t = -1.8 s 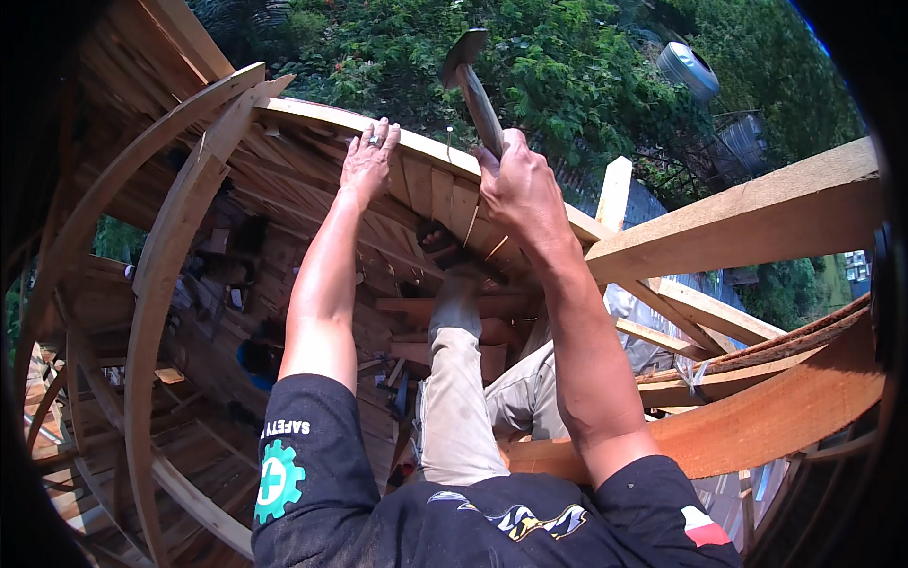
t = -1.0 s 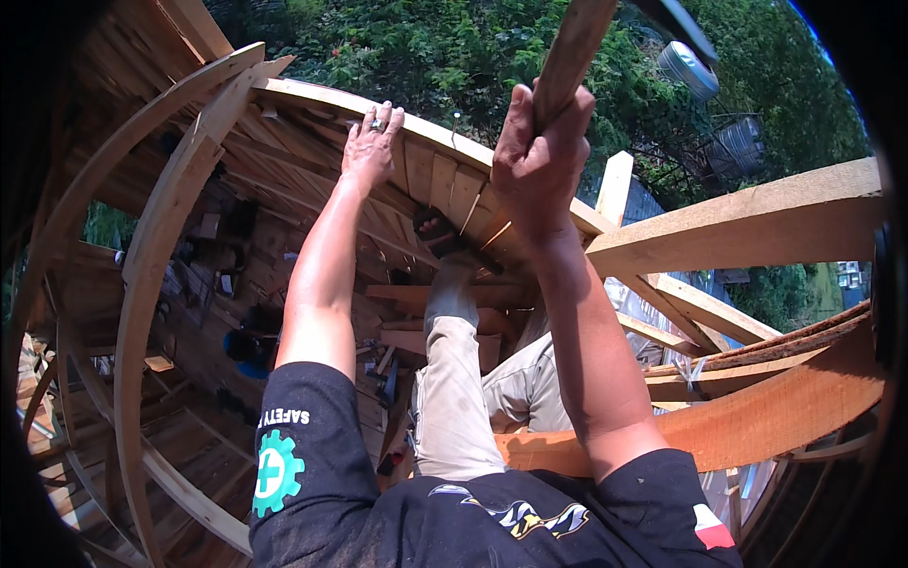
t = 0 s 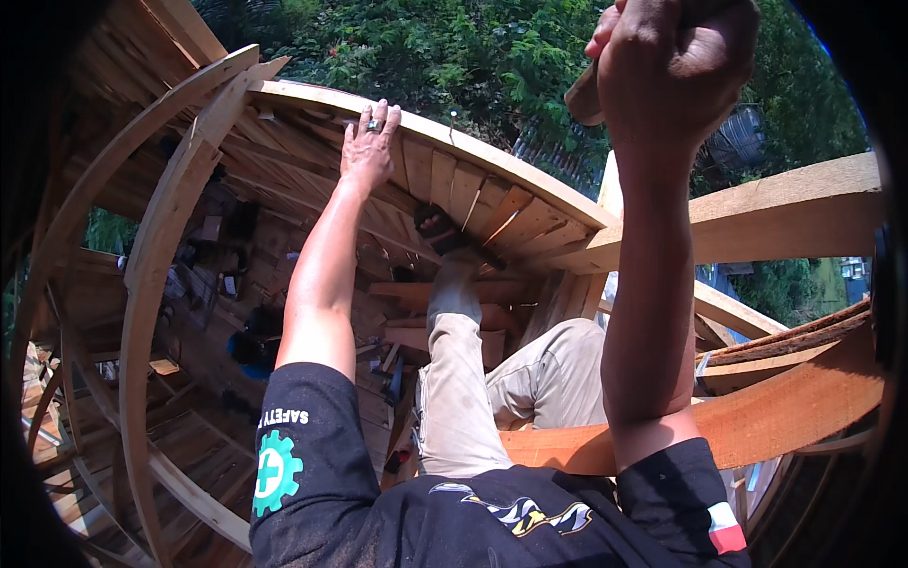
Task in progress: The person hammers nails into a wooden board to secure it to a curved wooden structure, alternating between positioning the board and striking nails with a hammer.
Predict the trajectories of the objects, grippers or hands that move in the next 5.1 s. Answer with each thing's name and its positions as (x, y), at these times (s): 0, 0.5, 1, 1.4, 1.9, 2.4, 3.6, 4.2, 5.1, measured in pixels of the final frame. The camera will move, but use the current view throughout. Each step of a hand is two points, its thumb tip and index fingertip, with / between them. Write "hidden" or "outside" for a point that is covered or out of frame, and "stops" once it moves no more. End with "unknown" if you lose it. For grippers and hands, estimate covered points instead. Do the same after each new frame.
wooden-handled hammer: (603, 82) (627, 44) (617, 65) (601, 91) (629, 77) (608, 67) (524, 81) (478, 125) (483, 147)
right hand: outside outside outside/(583, 13) outside outside outside (510, 127)/(525, 118) (485, 155)/(494, 135) (476, 198)/(493, 189)

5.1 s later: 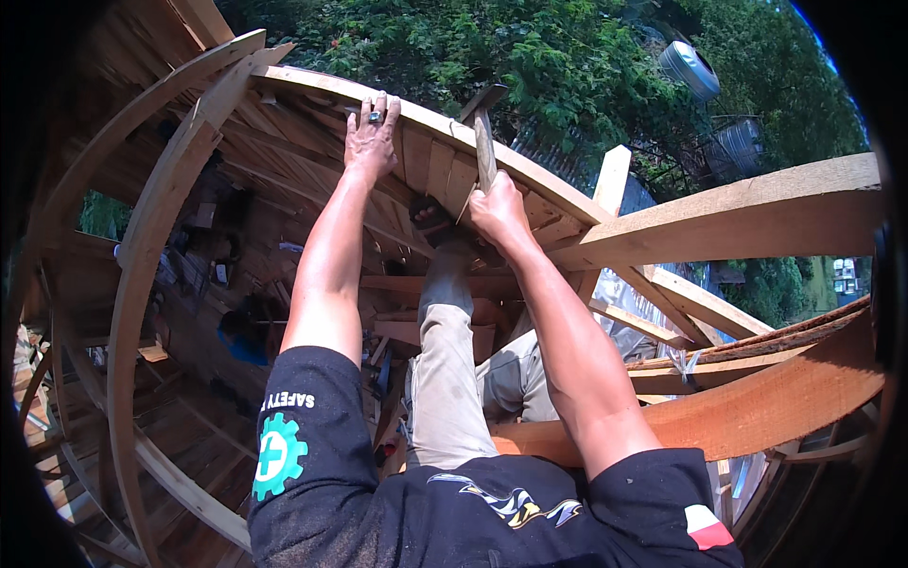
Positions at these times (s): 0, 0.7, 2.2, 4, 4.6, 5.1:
wooden-handled hammer: (484, 139) (601, 15) (560, 29) (492, 111) (421, 318) (672, 512)
left hand: (382, 149)/(396, 98) (382, 153)/(395, 103) (371, 147)/(387, 101) (387, 183)/(389, 129) (392, 407)/(391, 394) (489, 278)/(495, 246)
right hand: (474, 189)/(491, 181) (551, 26)/(560, 27) (541, 17)/(542, 31) (457, 164)/(474, 170) (429, 408)/(440, 384) (623, 498)/(630, 497)

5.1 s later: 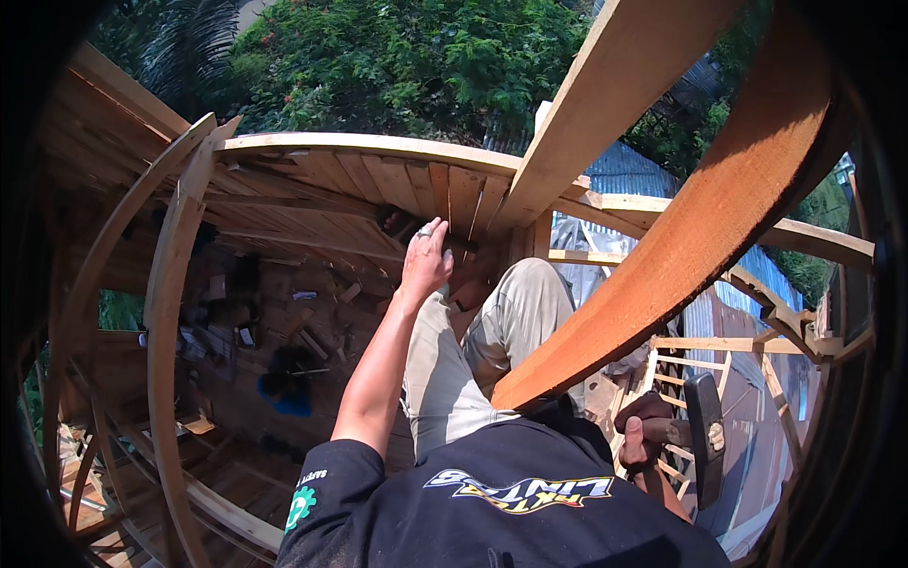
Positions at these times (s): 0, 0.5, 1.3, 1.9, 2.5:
wooden-handled hammer: (681, 432) (621, 325) (598, 326) (587, 334) (580, 347)
left hand: (446, 252)/(442, 223) (506, 179)/(491, 153) (512, 182)/(493, 156) (509, 175)/(503, 161) (509, 176)/(503, 162)
right hand: (618, 425)/(627, 423) (594, 365)/(598, 360) (560, 327)/(564, 323) (570, 349)/(576, 347) (574, 376)/(580, 377)

